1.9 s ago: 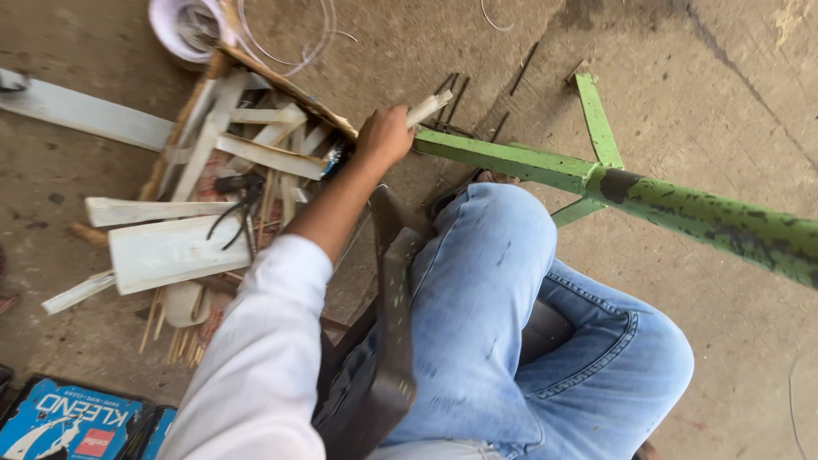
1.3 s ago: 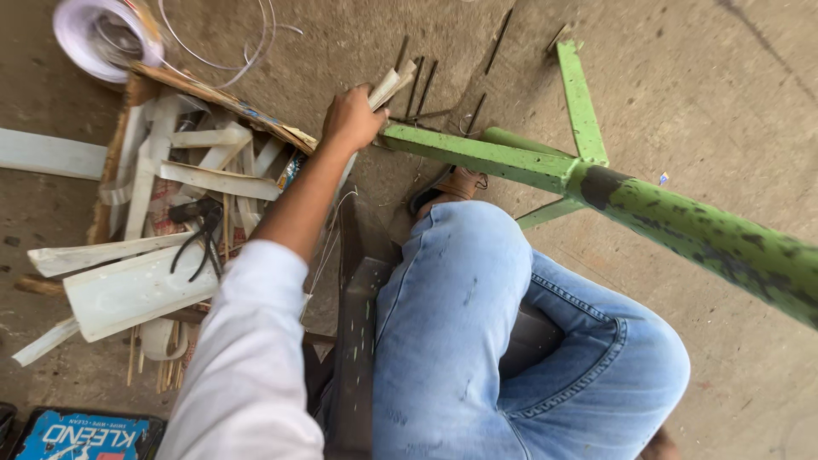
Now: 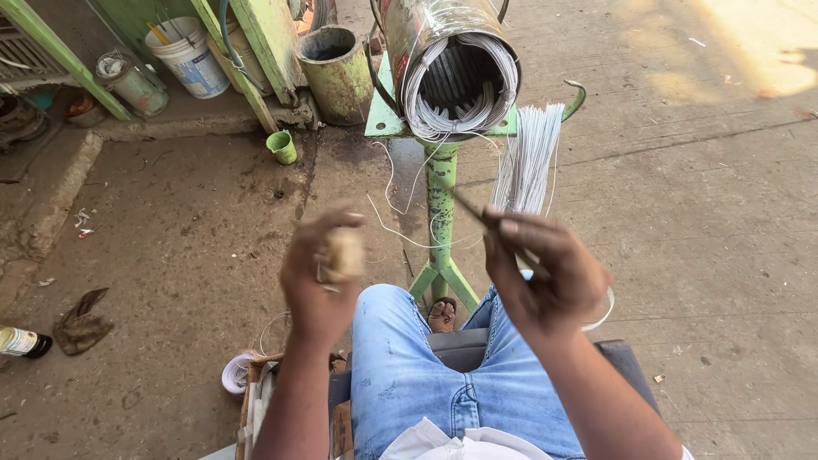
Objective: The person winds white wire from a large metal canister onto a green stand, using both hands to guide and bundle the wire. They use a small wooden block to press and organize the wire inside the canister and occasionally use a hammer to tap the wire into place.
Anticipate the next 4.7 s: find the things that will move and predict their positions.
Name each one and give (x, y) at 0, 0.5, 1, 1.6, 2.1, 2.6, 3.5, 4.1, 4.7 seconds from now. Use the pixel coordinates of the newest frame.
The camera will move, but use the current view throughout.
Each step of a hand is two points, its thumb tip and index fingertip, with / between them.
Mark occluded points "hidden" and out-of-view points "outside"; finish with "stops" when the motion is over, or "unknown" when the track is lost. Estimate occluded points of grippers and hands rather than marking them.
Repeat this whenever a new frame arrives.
bunch of cream insulation strips: (340, 256) (237, 274) (238, 278) (241, 279) (243, 279) (427, 251) (406, 261) (335, 254) (317, 249)
cream insulation strip: hidden hidden hidden hidden hidden hidden (447, 307) (418, 213) (459, 116)
thin dark rod: (492, 227) (431, 114) hidden hidden hidden hidden hidden hidden hidden
left hand: (370, 243)/(354, 218) (279, 247)/(260, 231) (282, 253)/(265, 234) (281, 256)/(269, 237) (291, 259)/(283, 240) (432, 270)/(443, 254) (433, 293)/(438, 271) (362, 260)/(368, 257) (347, 254)/(349, 252)
right hand: (480, 236)/(494, 227) (430, 131)/(435, 124) (428, 153)/(434, 124) (430, 156)/(435, 107) (430, 140)/(432, 91) (443, 247)/(453, 191) (453, 258)/(448, 237) (487, 252)/(485, 251) (491, 157)/(497, 151)

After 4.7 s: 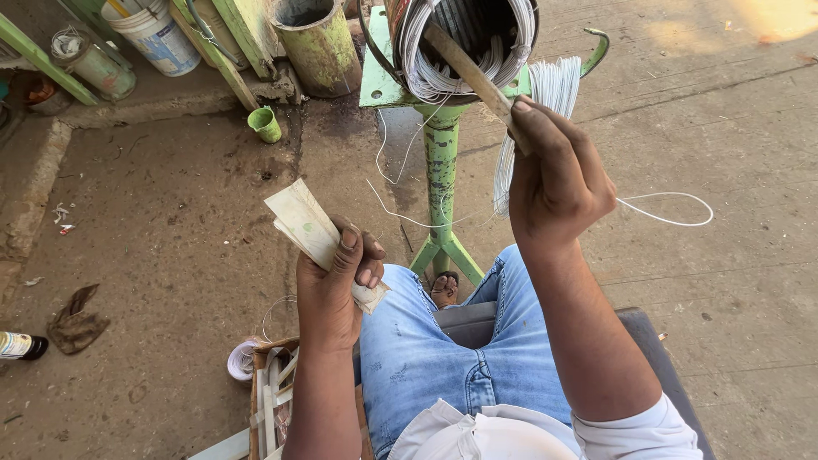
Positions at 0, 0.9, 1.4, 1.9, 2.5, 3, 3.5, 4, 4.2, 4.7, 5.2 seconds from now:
bunch of cream insulation strips: (317, 234) (390, 101) (377, 73) (382, 64) (381, 58) (373, 54) (330, 148) (379, 205) (401, 203) (422, 223) (425, 206)
cream insulation strip: (470, 72) (458, 110) (456, 104) (455, 103) (454, 101) (454, 91) (433, 52) hidden hidden hidden hidden
metal canister with white windings: (463, 38) (463, 38) (463, 38) (463, 38) (463, 38) (463, 38) (463, 38) (457, 8) (452, 21) (449, 15) (449, 15)
left hand: (351, 238)/(352, 235) (430, 124)/(429, 122) (434, 81)/(426, 83) (435, 77)/(425, 82) (434, 70)/(422, 82) (427, 65)/(418, 81) (381, 152)/(376, 153) (381, 191)/(404, 176) (408, 201)/(428, 188) (435, 227)/(430, 211) (430, 201)/(435, 219)
right hand: (509, 119)/(517, 111) (479, 160)/(490, 157) (461, 171)/(469, 153) (458, 170)/(467, 157) (463, 164)/(469, 148) (466, 152)/(469, 131) (437, 81)/(452, 7) (449, 66)/(462, 4) (473, 118)/(456, 81) (481, 219)/(441, 216) (444, 270)/(428, 260)

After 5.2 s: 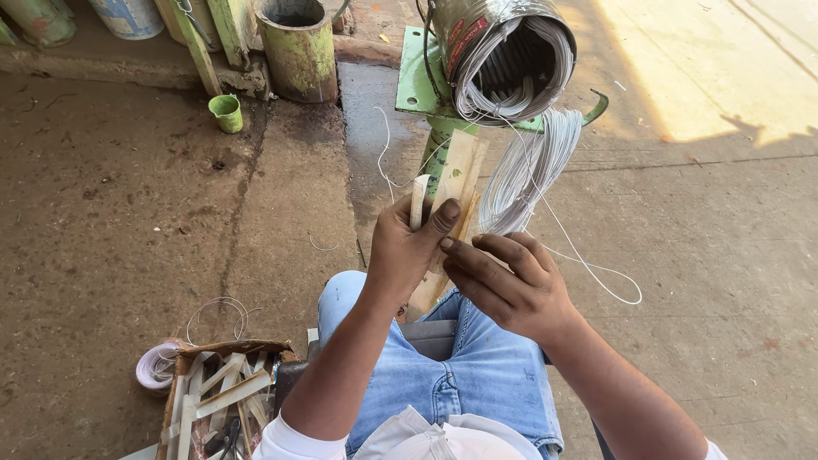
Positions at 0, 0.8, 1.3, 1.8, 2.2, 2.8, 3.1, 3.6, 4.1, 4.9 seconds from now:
bunch of cream insulation strips: (446, 211) (435, 250) (432, 235) (415, 225) (422, 226) (434, 235) (431, 235) (435, 235) (449, 250) (476, 183)
cream insulation strip: hidden (584, 171) (537, 231) (521, 120) (527, 110) (519, 77) (515, 65) (504, 63) (511, 61) (511, 61)
cream insulation strip: hidden hidden hidden hidden hidden hidden hidden hidden (492, 236) (546, 92)
left hand: (453, 207)/(446, 226) (474, 242)/(447, 221) (468, 231)/(460, 224) (445, 211)/(438, 204) (452, 217)/(444, 209) (465, 224)/(457, 217) (459, 221)/(452, 216) (446, 208)/(443, 212) (468, 246)/(459, 207) (454, 188)/(448, 169)
right hand: (456, 271)/(446, 259) (566, 179)/(572, 181) (561, 235)/(571, 216) (532, 168)/(531, 156) (545, 150)/(538, 137) (536, 121)/(527, 105) (535, 113)/(514, 91) (537, 97)/(513, 77) (501, 244)/(500, 216) (580, 127)/(572, 138)

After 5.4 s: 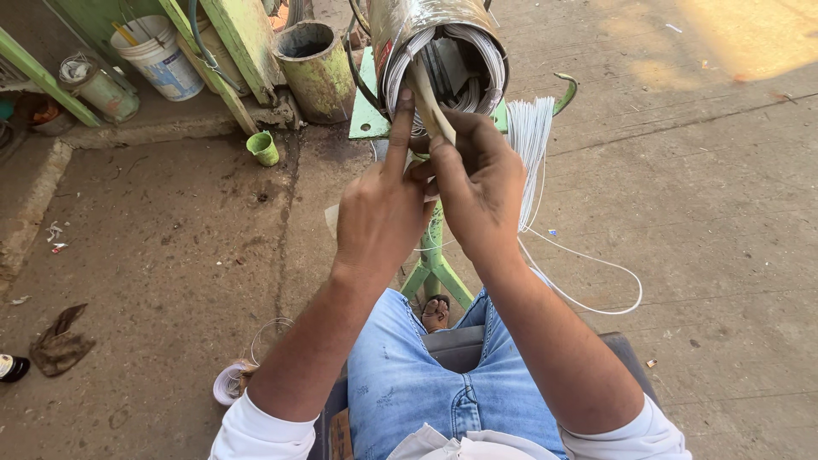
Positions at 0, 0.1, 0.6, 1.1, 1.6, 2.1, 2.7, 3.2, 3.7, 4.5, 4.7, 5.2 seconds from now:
bunch of cream insulation strips: (335, 218) (424, 204) (332, 238) (316, 239) (392, 276) (475, 306) (598, 96) (523, 86) (495, 63) (485, 67) (485, 61) (471, 44)
cream insulation strip: (431, 102) (424, 99) (425, 88) (427, 66) hidden hidden hidden hidden hidden hidden hidden hidden
left hand: (416, 187)/(400, 180) (412, 207)/(400, 186) (352, 225)/(334, 218) (337, 226)/(329, 216) (379, 246)/(407, 213) (473, 275)/(506, 241) (499, 141)/(496, 140) (500, 139)/(507, 67) (500, 150)/(509, 104) (502, 154)/(508, 98) (501, 147)/(508, 106) (500, 156)/(508, 124)
right hand: (442, 139)/(440, 116) (422, 138)/(424, 103) (423, 125)/(430, 62) (416, 87)/(433, 63) (434, 258)/(414, 239) (517, 300)/(514, 281) (638, 161)/(665, 152) (557, 118)/(575, 124) (518, 90)/(526, 94) (520, 124)/(532, 84) (497, 99)/(521, 99) (487, 71)/(493, 56)

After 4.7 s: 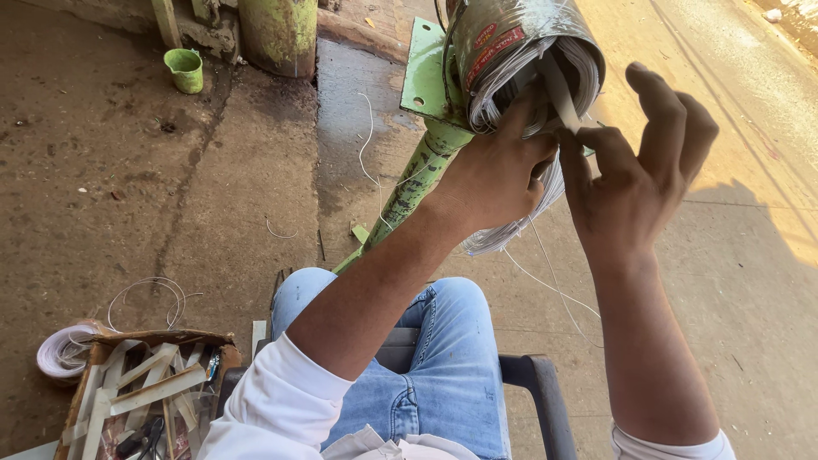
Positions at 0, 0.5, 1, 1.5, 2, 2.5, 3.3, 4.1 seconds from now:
bunch of cream insulation strips: (560, 93) (549, 72) (534, 87) stops
white wire coil: (525, 208) (525, 208) (536, 197) (602, 157) (650, 320) (592, 309) (548, 397) (544, 324)
left hand: (533, 174)/(554, 140) (526, 181)/(543, 155) (522, 177)/(534, 152) (548, 215)/(557, 196) (601, 317)/(589, 301) (567, 312)/(566, 281) (563, 330)/(613, 318) (563, 312)/(626, 313)
right hand: (562, 133)/(586, 141) (560, 103)/(572, 93) (572, 184)/(560, 172) (617, 116)/(604, 125) (756, 294)/(734, 279) (581, 347)/(562, 321) (594, 352)/(563, 350) (604, 350)/(591, 353)

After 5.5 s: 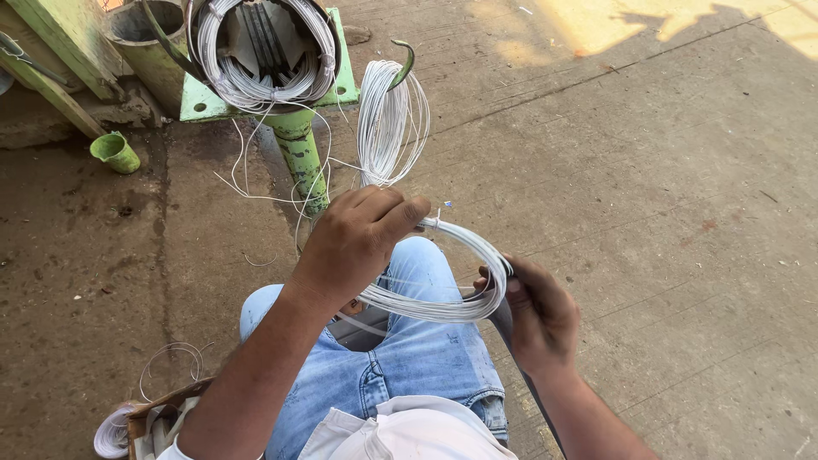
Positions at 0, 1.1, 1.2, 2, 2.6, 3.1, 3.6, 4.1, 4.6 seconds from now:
white wire coil: (428, 268) (399, 266) (397, 257) (397, 297) (451, 215) (425, 307) (360, 328) (327, 313) (329, 288)
left hand: (412, 220)/(426, 209) (430, 234)/(434, 215) (424, 241)/(433, 223) (422, 257)/(429, 250) (462, 400)/(475, 377) (309, 298)/(366, 301) (279, 312)/(336, 325) (272, 309)/(324, 314) (277, 300)/(312, 281)
right hand: (507, 290)/(500, 268) (451, 247)/(454, 220) (447, 249)/(449, 231) (468, 280)/(458, 288) (561, 251)/(534, 257) (536, 281)/(520, 291) (363, 298)/(342, 259) (298, 241)/(307, 229) (342, 229)/(334, 222)

